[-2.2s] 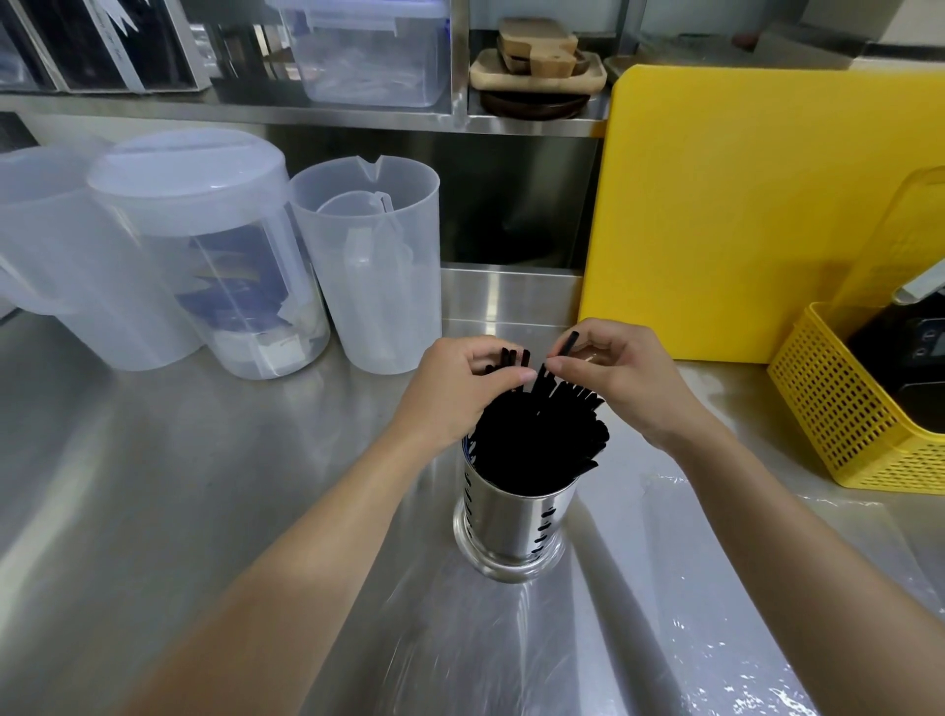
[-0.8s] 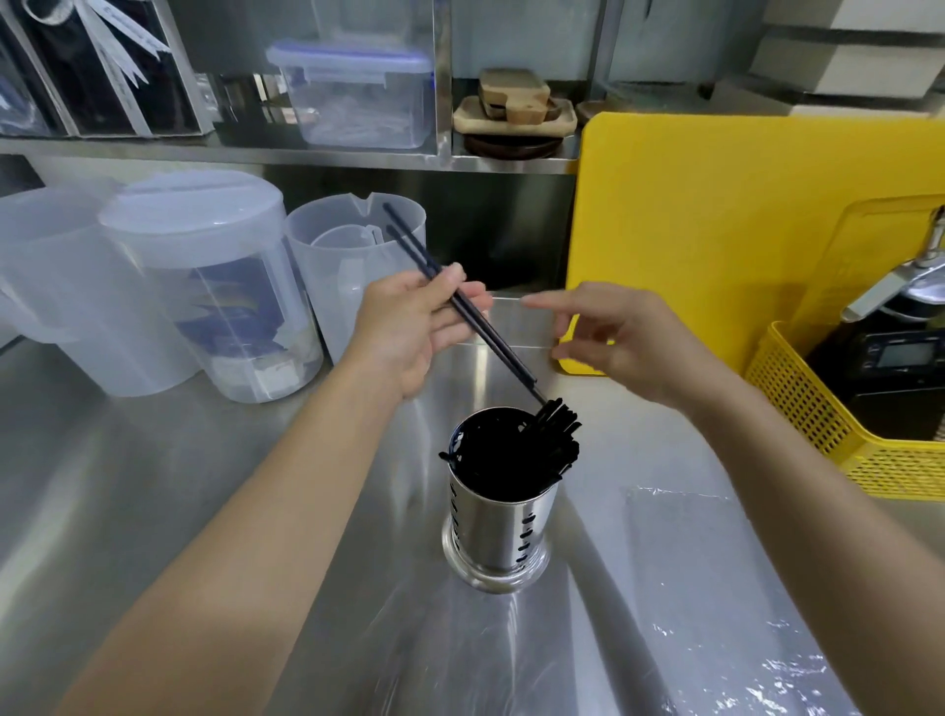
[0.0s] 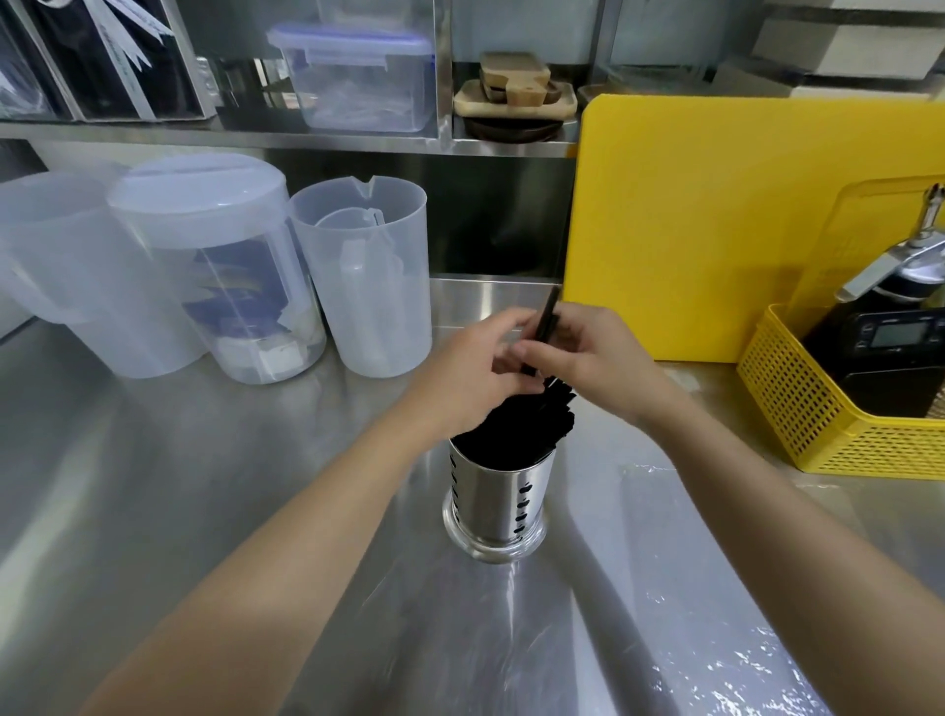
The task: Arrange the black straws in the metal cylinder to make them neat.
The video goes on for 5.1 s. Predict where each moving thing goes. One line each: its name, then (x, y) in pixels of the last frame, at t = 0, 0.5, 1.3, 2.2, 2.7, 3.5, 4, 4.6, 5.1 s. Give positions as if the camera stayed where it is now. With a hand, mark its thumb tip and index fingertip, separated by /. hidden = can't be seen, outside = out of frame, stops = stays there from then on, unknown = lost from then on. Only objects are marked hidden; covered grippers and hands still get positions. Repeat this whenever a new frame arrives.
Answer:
bunch of black straws: (517, 421) (514, 431) (525, 415) (505, 402) (503, 405) stops
left hand: (543, 384)/(553, 322) (517, 415)/(527, 379) (540, 411)/(542, 385) (521, 409)/(519, 376) (521, 398)/(519, 363) (513, 403)/(524, 345) (506, 389)/(517, 348) (523, 360)/(521, 314) (525, 359)/(524, 344)
right hand: (510, 346)/(510, 344) (503, 403)/(496, 392) (547, 428)/(549, 418) (534, 412)/(535, 399) (520, 391)/(525, 379) (513, 377)/(509, 377) (513, 383)/(509, 380) (509, 377)/(518, 376) (510, 375)/(520, 368)

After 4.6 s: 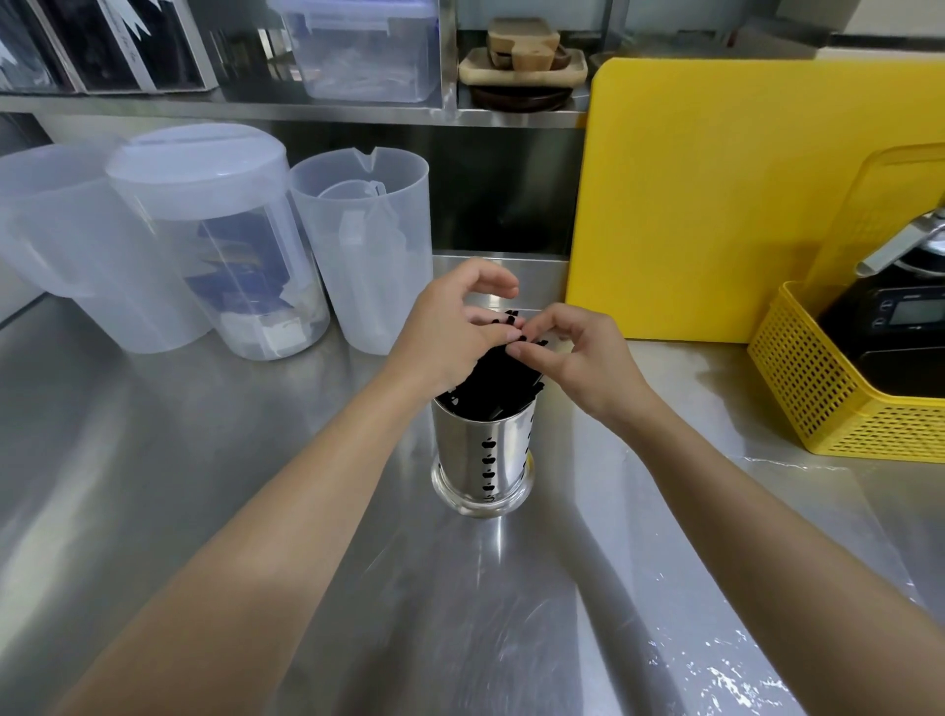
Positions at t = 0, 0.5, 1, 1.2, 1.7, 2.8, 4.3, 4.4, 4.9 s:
bunch of black straws: (496, 381) (495, 381) (498, 372) (489, 368) (486, 357) (484, 365) (500, 383) stops
left hand: (522, 332)/(521, 284) (525, 331)/(523, 314) (503, 322)/(508, 320) (504, 256)/(495, 236) (514, 299)/(526, 249) (463, 260)/(471, 273) (507, 373)/(507, 356) (508, 374)/(514, 355) (582, 250)/(582, 239)
right hand: (508, 350)/(517, 348) (509, 347)/(520, 340) (518, 299)/(540, 292) (495, 313)/(494, 290) (495, 243)/(512, 246) (489, 275)/(476, 256) (487, 324)/(485, 334) (492, 323)/(489, 330) (609, 278)/(610, 292)

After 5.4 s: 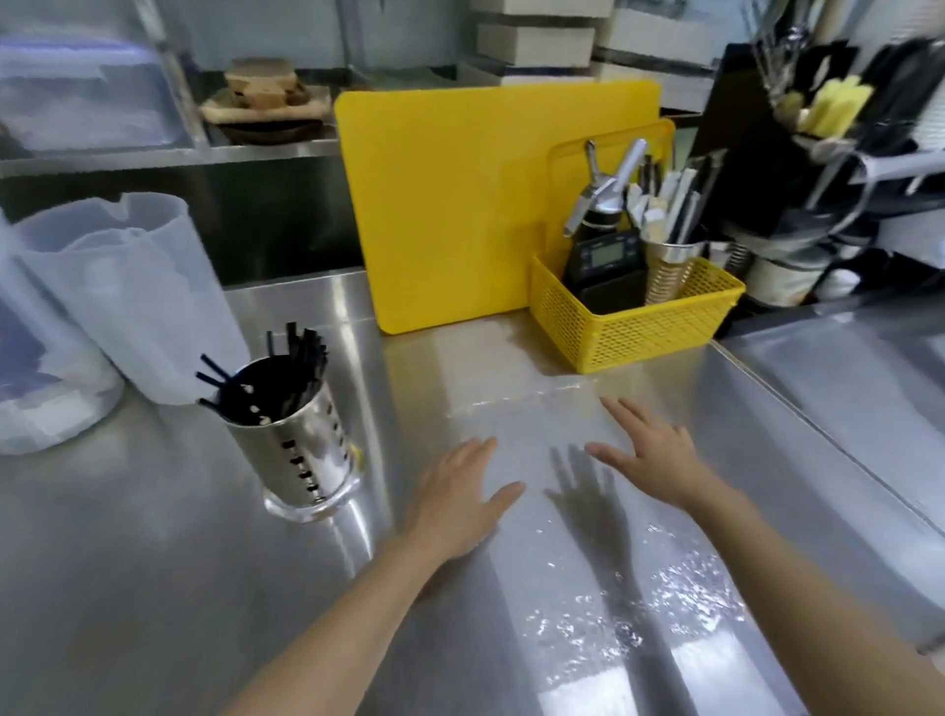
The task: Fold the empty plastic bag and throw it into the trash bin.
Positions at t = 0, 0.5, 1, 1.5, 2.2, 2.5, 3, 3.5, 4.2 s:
clear plastic bag: (579, 524) (564, 523) (571, 538) (582, 575) (565, 550) (552, 533) (537, 489) (548, 505) (549, 541)
left hand: (521, 480)/(494, 430) (509, 532)/(472, 481) (484, 490)/(479, 500) (445, 510)/(469, 505) (486, 494)/(477, 460) (481, 424)/(475, 416) (499, 486)/(480, 491) (470, 489)/(483, 477) (498, 528)/(457, 469)
right hand: (589, 442)/(603, 393) (650, 491)/(671, 483) (645, 503)/(651, 509) (665, 507)/(656, 504) (615, 477)/(595, 448) (585, 487)/(583, 481) (576, 476)/(577, 470) (604, 495)/(590, 475) (609, 516)/(592, 494)

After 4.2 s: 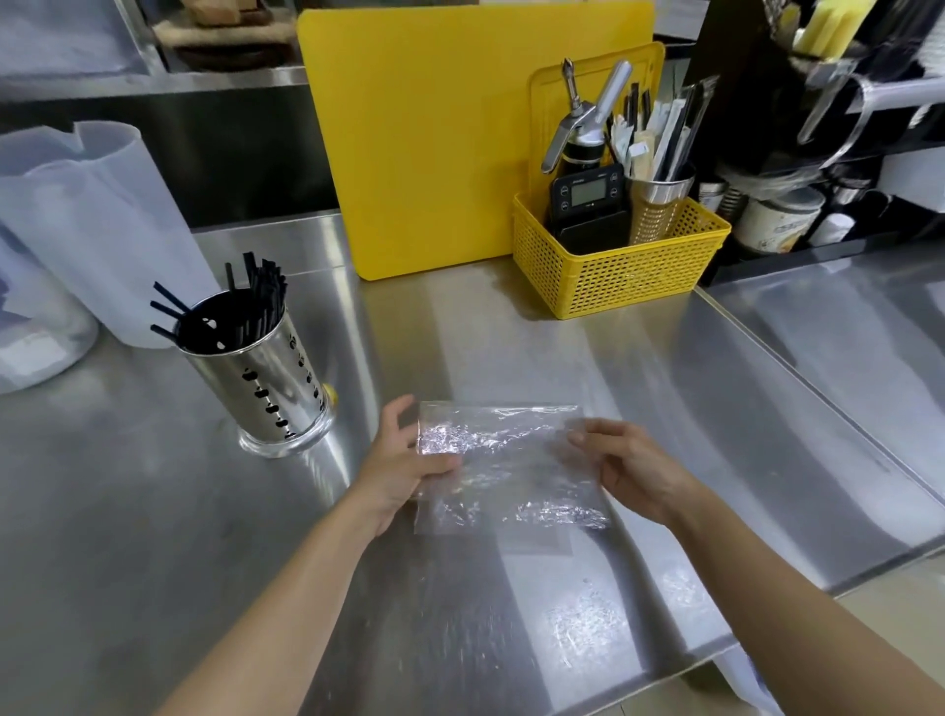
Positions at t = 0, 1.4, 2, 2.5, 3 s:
clear plastic bag: (505, 466) outside (917, 670) (775, 649) (806, 661)
left hand: (461, 458)/(425, 405) outside/(938, 560) (888, 676)/(870, 649) (759, 669)/(757, 659) (808, 661)/(800, 642)
right hand: (569, 446)/(557, 427) outside outside (784, 672)/(790, 653) (814, 655)/(807, 642)

